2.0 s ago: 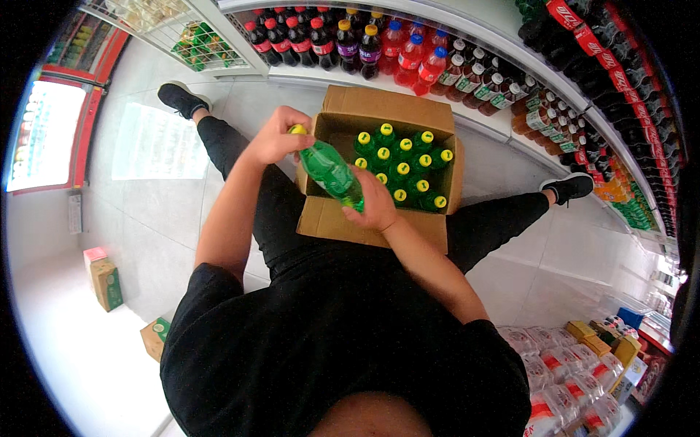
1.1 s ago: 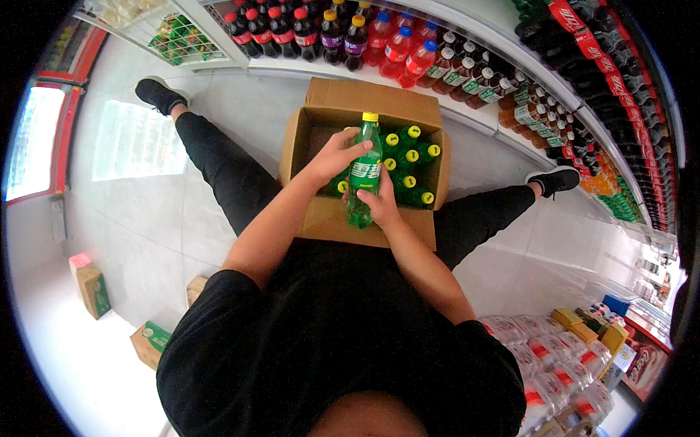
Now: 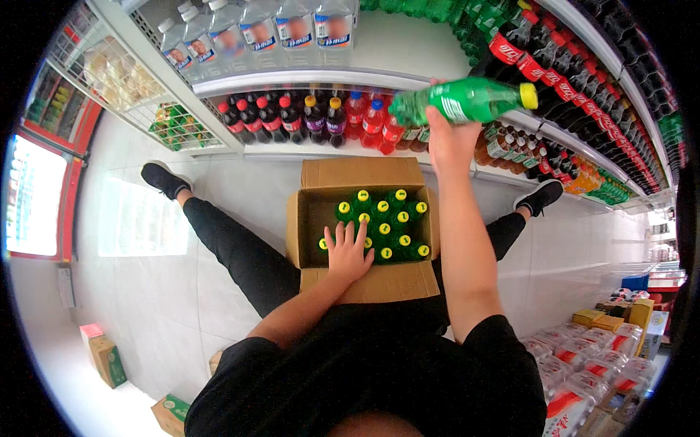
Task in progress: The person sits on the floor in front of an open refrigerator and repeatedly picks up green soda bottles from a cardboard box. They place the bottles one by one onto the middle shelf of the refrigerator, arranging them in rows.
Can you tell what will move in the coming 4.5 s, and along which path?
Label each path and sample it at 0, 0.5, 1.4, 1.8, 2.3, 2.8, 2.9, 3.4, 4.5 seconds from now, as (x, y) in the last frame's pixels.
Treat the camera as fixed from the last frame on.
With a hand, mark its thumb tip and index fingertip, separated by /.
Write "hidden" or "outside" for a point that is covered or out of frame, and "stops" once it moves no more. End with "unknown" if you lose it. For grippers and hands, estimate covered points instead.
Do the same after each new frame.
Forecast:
green soda bottle with yellow cap: (462, 102) (419, 10) outside outside outside outside stops
left hand: (371, 250)/(363, 221) (369, 249)/(364, 221) (373, 252)/(365, 221) (372, 254)/(364, 222) (370, 255)/(363, 224) (370, 252)/(363, 222) (370, 251)/(364, 220) (366, 250)/(364, 221) (323, 241)/(314, 233)
right hand: (425, 108)/(451, 86) (394, 26)/(419, 10) (368, 9)/outside (363, 14)/(387, 5) (359, 15)/(383, 10) (364, 16)/(385, 8) (372, 19)/(390, 14) (386, 149)/(389, 138) (372, 239)/(372, 226)

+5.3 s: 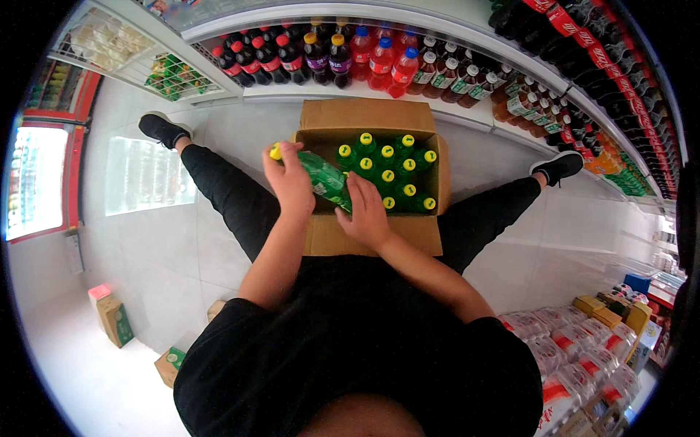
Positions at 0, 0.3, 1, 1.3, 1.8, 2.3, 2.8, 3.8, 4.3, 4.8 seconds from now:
green soda bottle with yellow cap: (319, 177) (359, 177) (434, 105) outside outside outside outside outside stops
left hand: (284, 143)/(289, 144) (340, 138)/(345, 139) (376, 196)/(371, 166) stops
right hand: (343, 209)/(349, 179) (358, 208)/(377, 174) (405, 136)/(447, 118) (424, 18)/(470, 5) outside outside outside outside (390, 183)/(391, 172) (383, 185)/(384, 170)

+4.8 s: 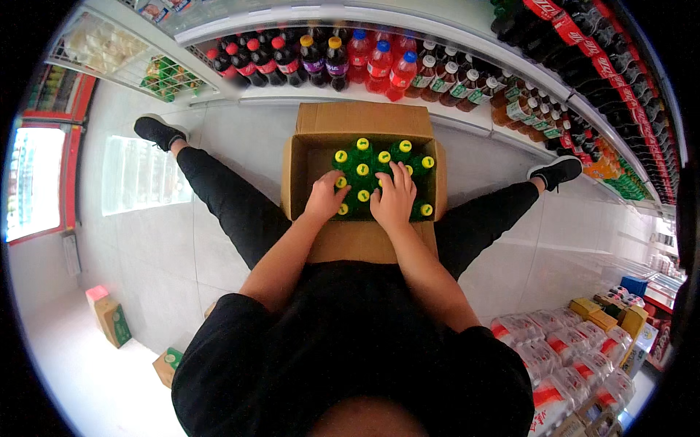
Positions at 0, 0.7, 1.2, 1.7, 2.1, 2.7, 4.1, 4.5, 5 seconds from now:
green soda bottle with yellow cap: (342, 185) (319, 182) (351, 201) (428, 112) (495, 2) outside outside outside outside
left hand: (347, 186)/(341, 174) (277, 140)/(294, 147) (327, 134)/(345, 152) (364, 199)/(354, 180) (368, 202)/(356, 187) (368, 204)/(354, 193) stops
right hand: (380, 190)/(381, 175) (346, 209)/(351, 181) (347, 228)/(360, 196) (406, 137)/(417, 113) outside outside outside outside outside

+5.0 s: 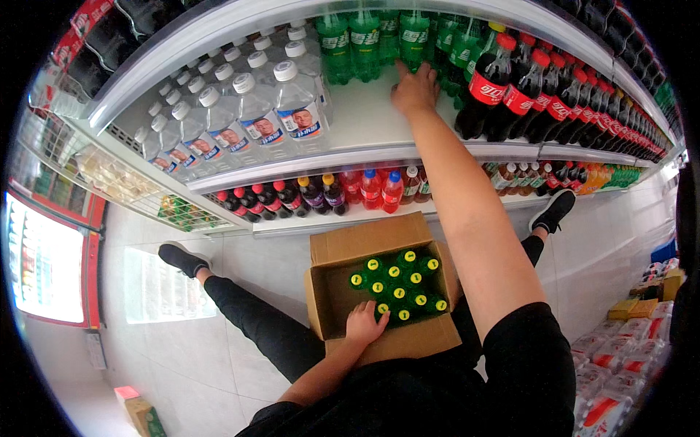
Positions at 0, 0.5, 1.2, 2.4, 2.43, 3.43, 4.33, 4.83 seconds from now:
green soda bottle with yellow cap: (383, 309) (383, 309) (383, 309) (380, 308) (380, 309) (376, 308) (438, 101) (402, 54)
left hand: (388, 313)/(373, 305) (387, 312)/(374, 306) (388, 310)/(375, 306) (380, 309)/(373, 299) (379, 308)/(372, 298) (360, 279)/(362, 268) (386, 308)/(381, 305) (384, 310)/(380, 308)
right hand: (398, 86)/(397, 61) (404, 86)/(403, 61) (399, 87)/(403, 65) (396, 299)/(394, 293) (396, 300)/(393, 293) (380, 321)/(391, 294) (412, 108)/(446, 85) (387, 72)/(419, 57)

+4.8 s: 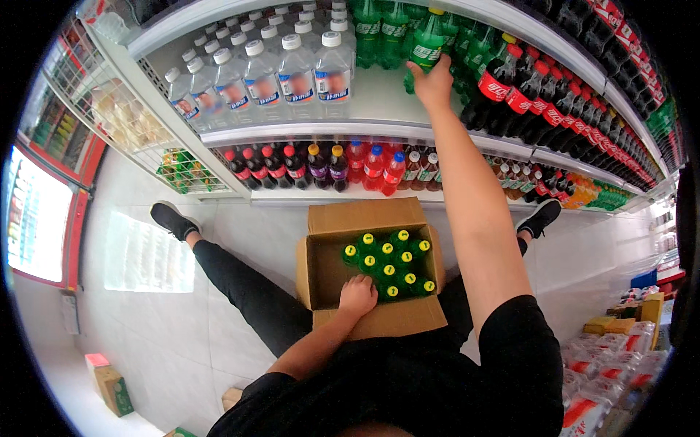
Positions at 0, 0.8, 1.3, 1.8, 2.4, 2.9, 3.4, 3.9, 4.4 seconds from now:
green soda bottle with yellow cap: hidden hidden hidden hidden hidden (354, 294) (349, 288) (361, 273) (401, 221)
left hand: (372, 288)/(368, 286) (373, 290)/(369, 289) (374, 286)/(371, 282) (377, 287)/(376, 277) (374, 286)/(372, 275) (361, 292)/(357, 290) (349, 284)/(341, 277) (346, 247)/(346, 239) (384, 298)/(378, 276)
right hand: (408, 63)/(437, 55) (402, 74)/(406, 66) (400, 75)/(412, 60) (401, 78)/(410, 56) (409, 222)/(410, 214) (368, 287)/(369, 277) (355, 307)/(361, 269) (358, 304)/(370, 275) (400, 247)/(401, 227)

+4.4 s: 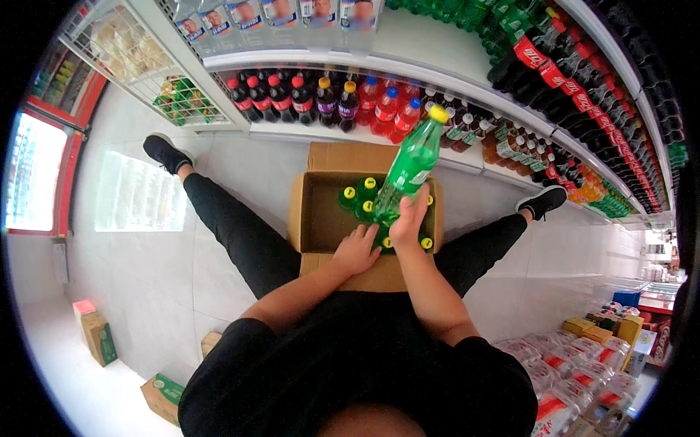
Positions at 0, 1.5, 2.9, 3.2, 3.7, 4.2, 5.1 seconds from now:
green soda bottle with yellow cap: (410, 167) outside (397, 13) stops
green soda bottle with yellow cap: (350, 198) (350, 198) (350, 198) (350, 198) (348, 196) (340, 206) (381, 219)
left hand: (378, 249)/(374, 225) (382, 249)/(379, 225) (374, 246)/(374, 226) (354, 220)/(348, 196) (346, 197)/(344, 185) (329, 189)/(320, 179) (360, 221)/(361, 211)
right hand: (405, 196)/(407, 175) (394, 3)/outside (465, 97)/(475, 86) (385, 222)/(394, 206) (381, 215)/(392, 205) (380, 219)/(391, 204) (373, 239)/(383, 220)

